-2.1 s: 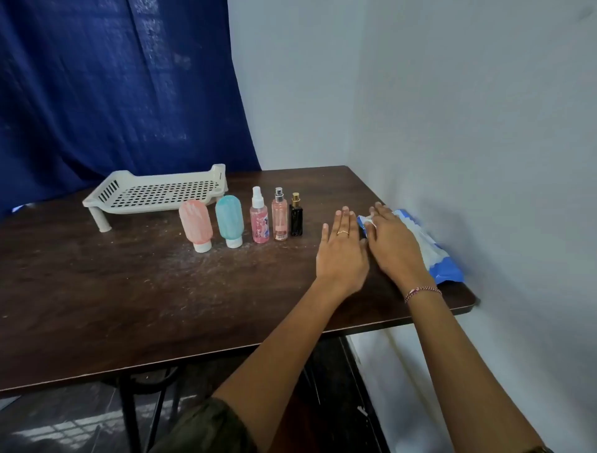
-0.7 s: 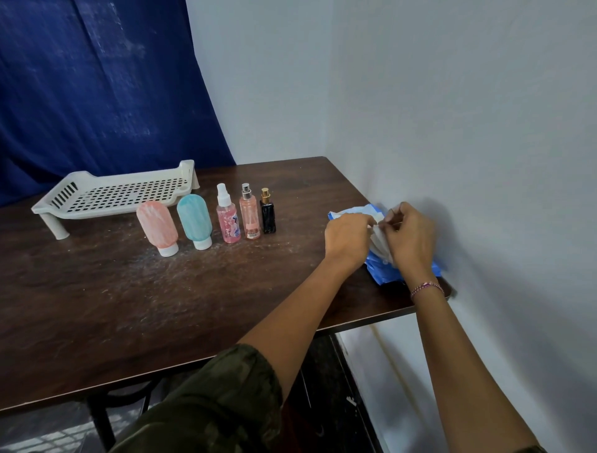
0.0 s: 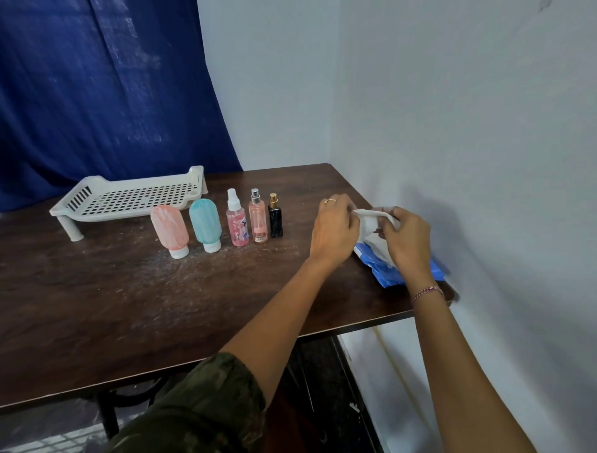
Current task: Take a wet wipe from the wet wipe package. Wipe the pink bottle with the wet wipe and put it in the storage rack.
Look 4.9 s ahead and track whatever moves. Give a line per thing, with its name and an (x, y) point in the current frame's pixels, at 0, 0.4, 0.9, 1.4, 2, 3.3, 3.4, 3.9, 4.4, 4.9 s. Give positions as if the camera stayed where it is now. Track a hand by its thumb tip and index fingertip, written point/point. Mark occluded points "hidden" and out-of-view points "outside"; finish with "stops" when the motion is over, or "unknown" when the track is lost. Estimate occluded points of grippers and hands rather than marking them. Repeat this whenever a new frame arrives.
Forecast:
white wet wipe: (371, 227) (318, 228) (229, 252) (205, 257) (201, 261) (196, 253) (199, 254) (205, 247) (199, 238) (203, 234)
pink squeeze bottle with white cap: (170, 231) (170, 231) (170, 231) (170, 231) (170, 231) (170, 231) (170, 231) (170, 231) (168, 233) (162, 241)
left hand: (347, 212)/(351, 213) (302, 217)/(308, 212) (212, 240)/(216, 242) (192, 240)/(195, 243) (189, 240)/(190, 247) (183, 241)/(191, 237) (181, 239)/(192, 236) (162, 227)/(134, 207) (158, 233)/(143, 215) (152, 241)/(142, 214)
right hand: (384, 215)/(376, 211) (334, 217)/(323, 231) (235, 250)/(234, 245) (213, 247)/(219, 247) (217, 254)/(208, 252) (191, 248)/(200, 235) (191, 254)/(200, 241) (209, 246)/(206, 234) (196, 239)/(202, 226) (212, 239)/(207, 220)

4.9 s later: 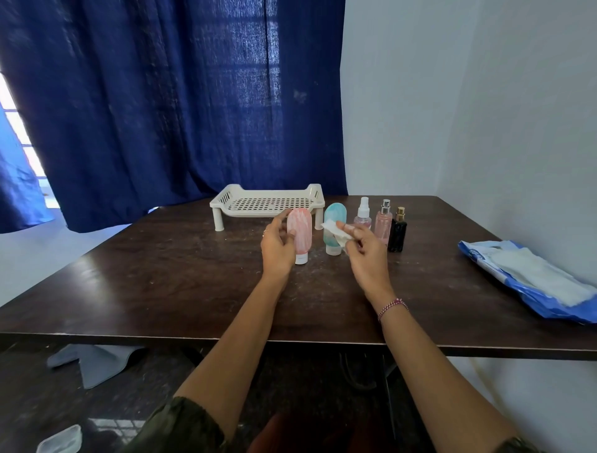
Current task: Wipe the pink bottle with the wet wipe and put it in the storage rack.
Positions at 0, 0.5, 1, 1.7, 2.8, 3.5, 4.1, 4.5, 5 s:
white wet wipe: (337, 233) (343, 223) (324, 217) (329, 222) (317, 217) (316, 232) (315, 235) (315, 236) (315, 241)
pink squeeze bottle with white cap: (299, 234) (305, 238) (312, 240) (315, 244) (316, 248) (312, 247) (307, 246) stops
left hand: (291, 233)/(286, 209) (298, 234)/(295, 213) (308, 236)/(305, 214) (307, 231)/(315, 217) (312, 233)/(321, 218) (305, 227)/(317, 212) (307, 224)/(309, 210) stops
right hand: (346, 238)/(343, 220) (348, 224)/(356, 206) (330, 222)/(329, 214) (328, 229)/(337, 212) (322, 232)/(323, 215) (316, 242)/(317, 227) (313, 245)/(317, 233) (313, 247)/(317, 238) (309, 250)/(314, 243)

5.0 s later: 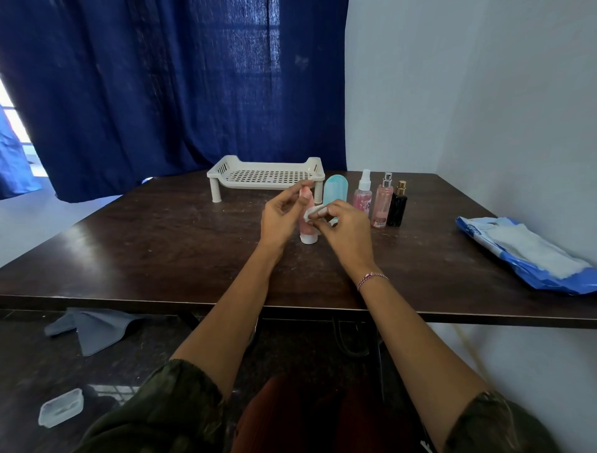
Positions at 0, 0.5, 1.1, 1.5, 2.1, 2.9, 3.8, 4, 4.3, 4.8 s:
white wet wipe: (315, 212) (311, 226) (307, 223) (308, 221) (305, 225) (306, 220) (311, 227) (312, 207) (316, 201) (316, 236)
left hand: (307, 194)/(306, 182) (308, 193)/(309, 180) (298, 197)/(313, 190) (297, 196)/(313, 190) (296, 199)/(313, 192) (296, 195)/(312, 190) (295, 192)/(308, 187) stops
right hand: (310, 221)/(314, 214) (308, 233)/(311, 225) (306, 231)/(305, 226) (309, 226)/(308, 220) (307, 230)/(307, 222) (307, 226)/(307, 218) (312, 230)/(315, 221) (317, 213)/(319, 203) (321, 209)/(322, 199) (317, 238)/(317, 233)

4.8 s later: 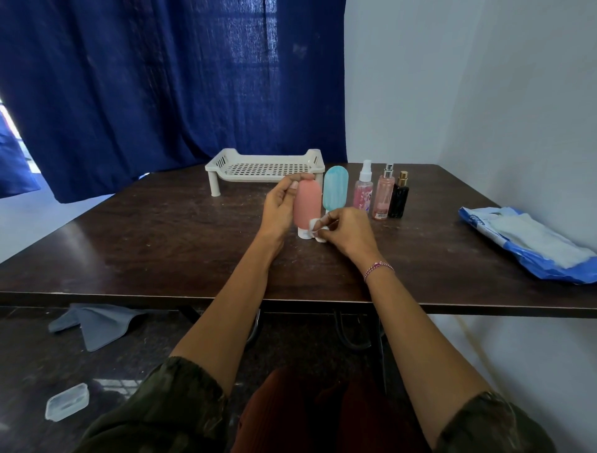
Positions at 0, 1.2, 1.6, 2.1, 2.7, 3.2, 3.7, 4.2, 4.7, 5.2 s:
white wet wipe: (317, 229) (318, 226) (315, 207) (309, 225) (308, 222) (303, 224) (301, 214) (300, 200) (310, 197) (306, 193)
left hand: (295, 180)/(310, 178) (291, 191)/(302, 171) (299, 188)/(303, 171) (316, 191)/(306, 172) (292, 185)/(302, 175) (288, 195)/(304, 179) (291, 193)/(306, 178) (291, 193)/(305, 178) (296, 192)/(311, 178) (298, 189)/(315, 176)
right hand: (318, 231)/(318, 225) (318, 231)/(319, 227) (314, 207)/(316, 201) (311, 224)/(313, 215) (312, 225)/(310, 216) (307, 227)/(304, 219) (308, 221)/(303, 213) (295, 218)/(300, 212) (313, 208)/(316, 195) (309, 207)/(308, 196)

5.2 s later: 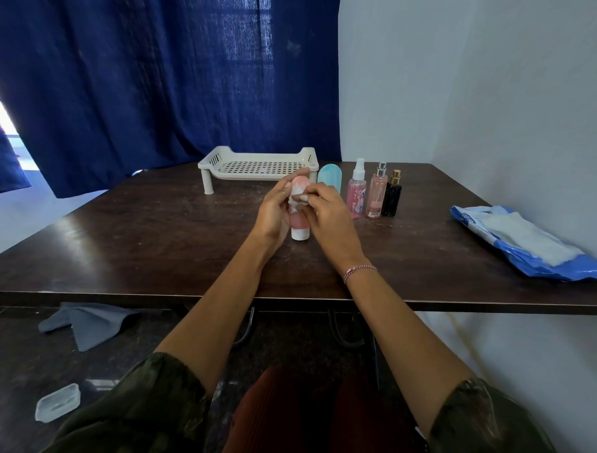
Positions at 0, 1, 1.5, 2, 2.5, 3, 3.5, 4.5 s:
white wet wipe: (299, 191) (307, 194) (300, 189) (304, 186) (324, 185) (314, 183) (317, 204) (314, 201)
left hand: (291, 187)/(308, 174) (294, 189)/(309, 173) (299, 192)/(316, 175) (301, 192)/(315, 178) (304, 189)/(322, 186) (302, 189)/(319, 188) (291, 184)/(306, 178) (297, 190)/(303, 181)
right hand: (302, 205)/(301, 195) (308, 202)/(310, 190) (306, 203)/(305, 183) (310, 198)/(309, 179) (331, 189)/(329, 173) (321, 192)/(320, 174) (316, 204)/(323, 193) (317, 197)/(322, 189)

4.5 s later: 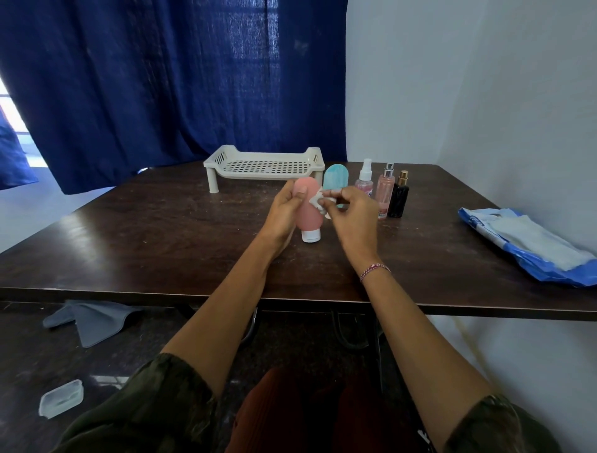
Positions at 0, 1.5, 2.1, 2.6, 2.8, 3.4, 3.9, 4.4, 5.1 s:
white wet wipe: (320, 202) (293, 207) (308, 205) (314, 196) (302, 194) (307, 196) (305, 191) (299, 196) (322, 185)
pink squeeze bottle with white cap: (308, 208) (277, 191) (279, 188) (290, 189) (287, 190) (289, 189) (283, 188) (286, 184) (319, 214)
left hand: (303, 190)/(309, 181) (263, 181)/(264, 171) (264, 176)/(265, 165) (297, 178)/(290, 181) (287, 183)/(283, 178) (286, 189)/(286, 180) (280, 189)/(270, 178) (280, 179)/(275, 160) (308, 180)/(332, 181)
right hand: (323, 197)/(328, 189) (300, 216)/(295, 203) (298, 210)/(305, 195) (310, 204)/(317, 189) (305, 203)/(307, 190) (315, 195)/(317, 186) (310, 201)/(312, 187) (305, 203)/(305, 188) (324, 193)/(326, 182)

